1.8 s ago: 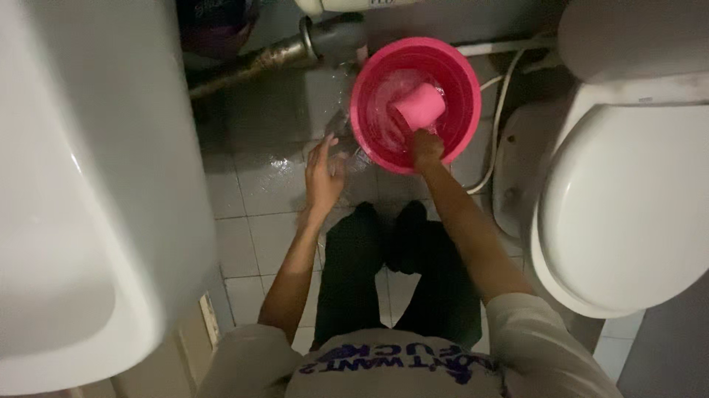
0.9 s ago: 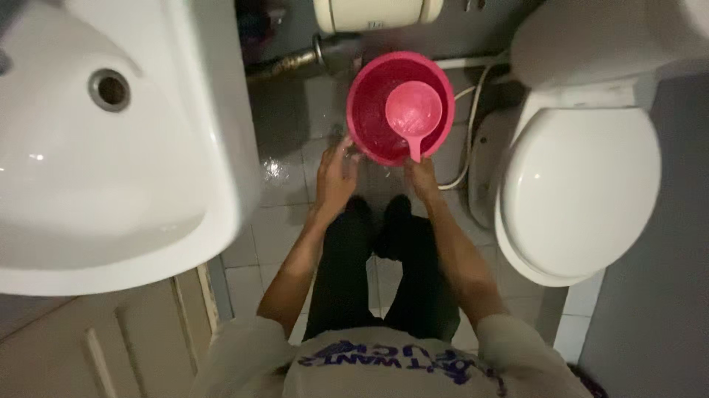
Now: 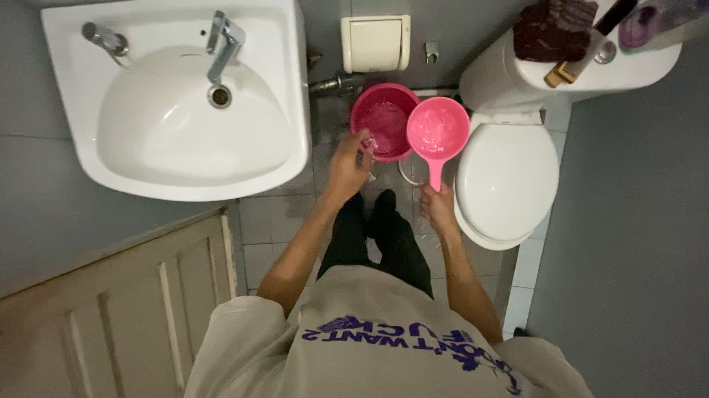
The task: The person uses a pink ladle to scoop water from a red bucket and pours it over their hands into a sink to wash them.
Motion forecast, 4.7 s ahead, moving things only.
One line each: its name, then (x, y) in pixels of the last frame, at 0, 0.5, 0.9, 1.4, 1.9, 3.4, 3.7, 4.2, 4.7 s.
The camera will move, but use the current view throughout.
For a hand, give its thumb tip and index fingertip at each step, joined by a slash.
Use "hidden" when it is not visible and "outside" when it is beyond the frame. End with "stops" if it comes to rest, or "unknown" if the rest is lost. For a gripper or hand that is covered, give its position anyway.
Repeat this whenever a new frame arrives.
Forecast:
pink plastic ladle: (438, 132) (453, 129) (455, 134) (374, 139) (266, 162) (198, 163) (193, 169) (196, 173) (202, 176)
left hand: (370, 149)/(366, 128) (363, 155)/(356, 133) (358, 159)/(347, 141) (308, 176)/(293, 160) (234, 195)/(218, 181) (172, 218)/(156, 209) (172, 222)/(156, 212) (170, 223)/(155, 213) (176, 219)/(161, 209)
right hand: (423, 184)/(425, 185) (439, 189)/(448, 197) (450, 197)/(457, 207) (398, 205)/(407, 213) (305, 218)/(312, 225) (247, 195)/(268, 196) (241, 198)/(260, 196) (243, 201)/(263, 199) (248, 203)/(267, 202)

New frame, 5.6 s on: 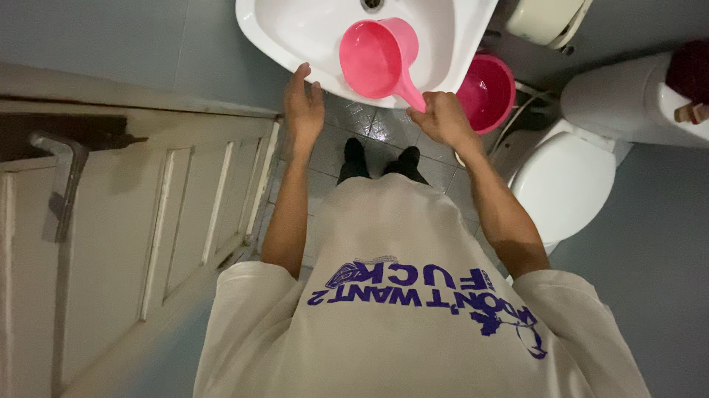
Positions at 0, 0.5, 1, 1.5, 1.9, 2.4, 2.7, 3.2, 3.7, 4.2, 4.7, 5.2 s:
pink plastic ladle: (379, 60) (392, 59) (409, 59) (428, 60) (441, 66) (459, 72) (468, 70) (483, 68) (491, 59) (499, 46) (504, 32) (507, 19)
left hand: (315, 84)/(305, 66) (320, 80)/(311, 61) (329, 80)/(320, 60) (338, 79)/(329, 59) (345, 79)/(337, 59) (351, 78)/(345, 58) (353, 77)/(346, 57) (352, 75)/(346, 55) (351, 74)/(344, 54) stops
right hand: (411, 114)/(423, 115) (422, 118)/(430, 114) (438, 120)/(450, 120) (453, 126)/(464, 128) (463, 132)/(475, 132) (478, 135)/(490, 137) (486, 140)/(496, 139) (498, 136)/(505, 132) (506, 131)/(512, 126) (508, 114)/(516, 110) (510, 97)/(516, 96) (512, 81)/(520, 77)

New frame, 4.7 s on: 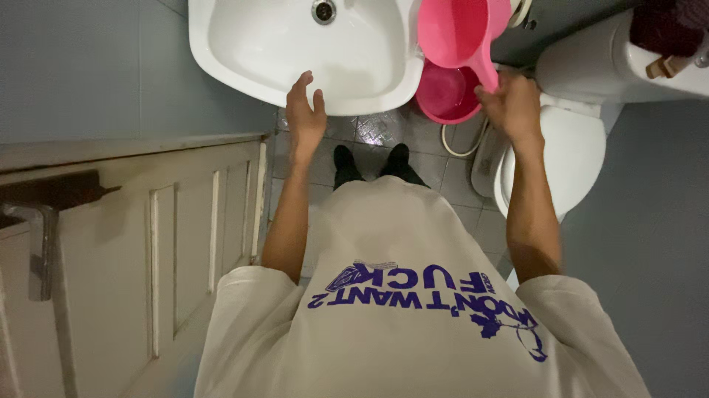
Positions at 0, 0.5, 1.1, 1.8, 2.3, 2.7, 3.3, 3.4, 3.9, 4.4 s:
pink plastic ladle: (461, 29) (461, 15) (454, 13) (420, 33) (405, 56) (405, 60) (397, 56) (397, 52) (389, 44) (381, 46)
left hand: (317, 91)/(307, 73) (317, 92)/(306, 73) (312, 96)/(302, 77) (317, 100)/(307, 82) (334, 104)/(325, 86) (335, 104)/(326, 86) (337, 99)/(328, 81) (337, 97)/(327, 79) (332, 93)/(320, 76) (320, 90)/(308, 74)
right hand: (478, 91)/(484, 89) (478, 74)/(485, 69) (473, 69)/(479, 66) (450, 97)/(463, 98) (437, 117)/(447, 107) (434, 121)/(446, 125) (430, 115)/(445, 114) (433, 112)/(446, 110) (430, 104)/(447, 101) (423, 106)/(442, 104)

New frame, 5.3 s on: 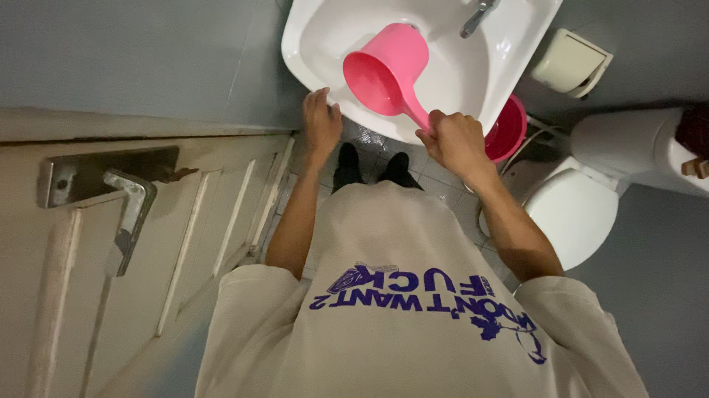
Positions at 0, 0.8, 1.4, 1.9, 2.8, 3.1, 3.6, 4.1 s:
pink plastic ladle: (385, 71) (336, 43) (310, 17) outside outside (406, 24) (493, 34) (550, 69)
left hand: (336, 105)/(327, 88) (310, 94)/(299, 74) (302, 88)/(290, 69) (300, 86)/(288, 66) (350, 64)/(344, 56) (360, 69)/(353, 58) (383, 78)/(374, 63) (405, 89)/(396, 67)
right hand: (419, 133)/(437, 133) (376, 107)/(393, 104) (354, 83)/(370, 79) (348, 61)/(364, 54) (390, 77)/(401, 87) (413, 100)/(421, 109) (471, 124)/(473, 127) (502, 144)/(503, 150)

